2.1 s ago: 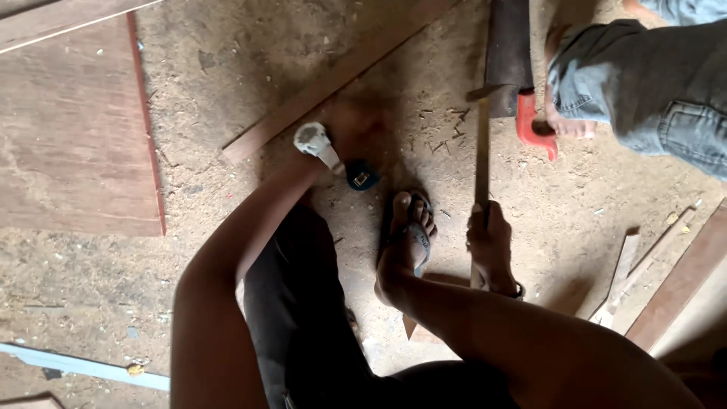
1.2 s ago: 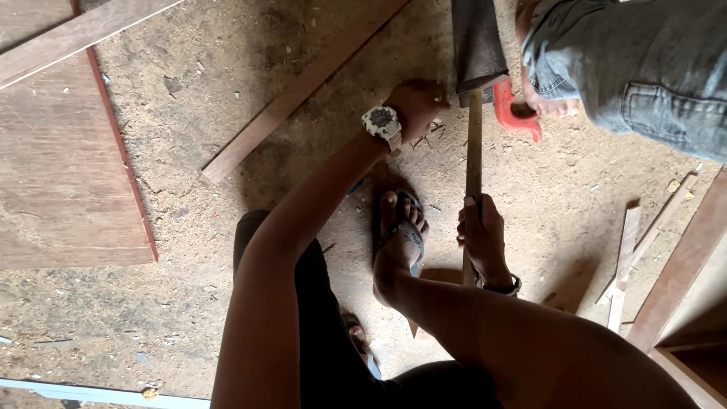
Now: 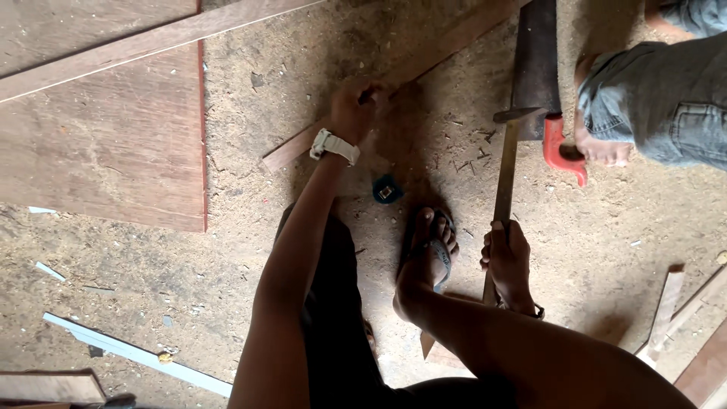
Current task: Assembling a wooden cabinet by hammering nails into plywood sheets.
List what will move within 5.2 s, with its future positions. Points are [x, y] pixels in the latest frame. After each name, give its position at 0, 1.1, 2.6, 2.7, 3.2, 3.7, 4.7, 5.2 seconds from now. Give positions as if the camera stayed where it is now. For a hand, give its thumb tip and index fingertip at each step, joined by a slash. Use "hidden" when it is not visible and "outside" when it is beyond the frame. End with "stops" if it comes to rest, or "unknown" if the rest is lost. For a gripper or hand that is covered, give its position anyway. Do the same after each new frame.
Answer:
wooden-handled hammer: [504, 191] [488, 187] [418, 157] [416, 152] [404, 145] [404, 144] [408, 141] [455, 178]
small dark nail: [382, 91] [371, 87] [373, 84] [373, 85] [365, 87] hidden hidden hidden
left hand: [376, 96]/[380, 86] [366, 90]/[369, 81] [370, 90]/[366, 72] [370, 91]/[366, 69] [366, 93]/[366, 68] [371, 89]/[364, 67] [376, 98]/[361, 61] [374, 97]/[370, 71]
right hand: [496, 223]/[490, 230] [484, 222]/[477, 231] [428, 200]/[436, 197] [426, 197]/[434, 193] [417, 194]/[425, 182] [417, 197]/[430, 183] [425, 195]/[438, 182] [453, 215]/[461, 216]

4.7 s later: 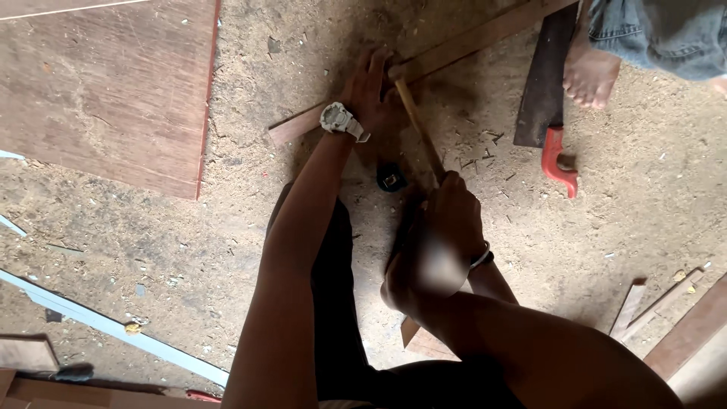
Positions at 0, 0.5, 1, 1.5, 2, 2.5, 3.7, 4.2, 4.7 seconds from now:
wooden-handled hammer: [424, 136] [463, 179] [463, 182] [521, 200] [526, 210] [520, 210] [500, 191] [473, 191] [468, 189]
small dark nail: hidden hidden hidden hidden hidden [501, 141] [333, 116] [332, 117] [335, 111]
left hand: [396, 89]/[387, 49] [395, 88]/[395, 60] [396, 78]/[390, 67] [447, 116]/[448, 101] [489, 142]/[501, 140] [490, 146]/[505, 143] [333, 130]/[338, 113] [326, 110]/[325, 108] [328, 115]/[332, 108]
right hand: [433, 192]/[448, 181] [457, 215]/[464, 217] [459, 220]/[464, 225] [500, 231]/[503, 235] [510, 240]/[507, 245] [506, 238]/[503, 244] [488, 228]/[486, 238] [468, 231]/[464, 239] [463, 229]/[461, 237]

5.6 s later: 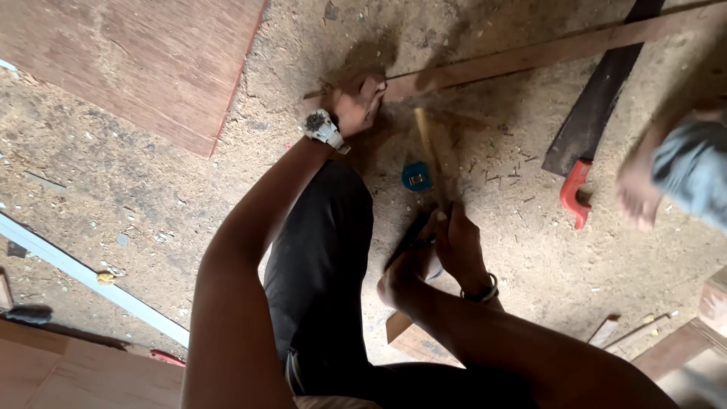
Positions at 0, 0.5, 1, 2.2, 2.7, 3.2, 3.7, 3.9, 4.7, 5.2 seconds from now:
wooden-handled hammer: [434, 168] [411, 155] [405, 154] [429, 159] [501, 190] [557, 234] [564, 245] [568, 243] [555, 232] [555, 220]
long reddish wooden strip: [505, 62] [505, 62] [505, 62] [505, 62] [534, 46] [517, 38] stops
small dark nail: hidden hidden hidden hidden hidden hidden hidden [537, 164] [442, 104] [372, 60]
left hand: [379, 94]/[379, 82] [373, 93]/[376, 75] [370, 98]/[374, 77] [380, 110]/[374, 67] [415, 84]/[419, 58] [511, 169]/[520, 159] [527, 168]/[532, 167] [530, 161]/[534, 162] [525, 183]/[544, 173] [368, 60]/[377, 51]
right hand: [441, 214]/[446, 210] [421, 203]/[431, 191] [421, 202]/[430, 190] [432, 207]/[442, 201] [486, 230]/[491, 233] [538, 251]/[534, 259] [541, 260]/[532, 270] [544, 259]/[535, 267] [531, 253]/[523, 255] [532, 244]/[523, 246]

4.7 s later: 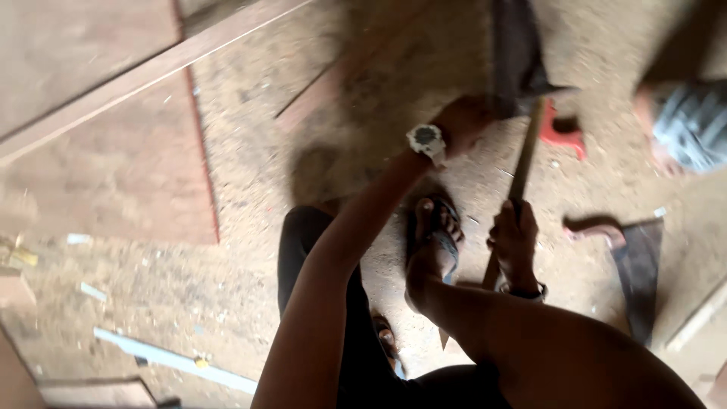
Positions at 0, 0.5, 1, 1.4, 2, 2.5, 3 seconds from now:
wooden-handled hammer: [521, 173] [510, 162] [487, 159] [433, 151] [330, 151] [331, 150] [325, 149]
small dark nail: [353, 112] [279, 109] [283, 113] [285, 108] [280, 115] [281, 117] hidden
left hand: [477, 138]/[490, 120] [276, 110]/[277, 100] [277, 113]/[276, 109] [282, 117]/[279, 109] [283, 122]/[266, 106] [281, 118]/[262, 104] [285, 125]/[259, 108]
right hand: [506, 204]/[502, 209] [498, 195]/[494, 201] [480, 197]/[476, 203] [433, 193]/[439, 197] [353, 189]/[363, 180] [354, 188]/[364, 179] [351, 182]/[361, 173]

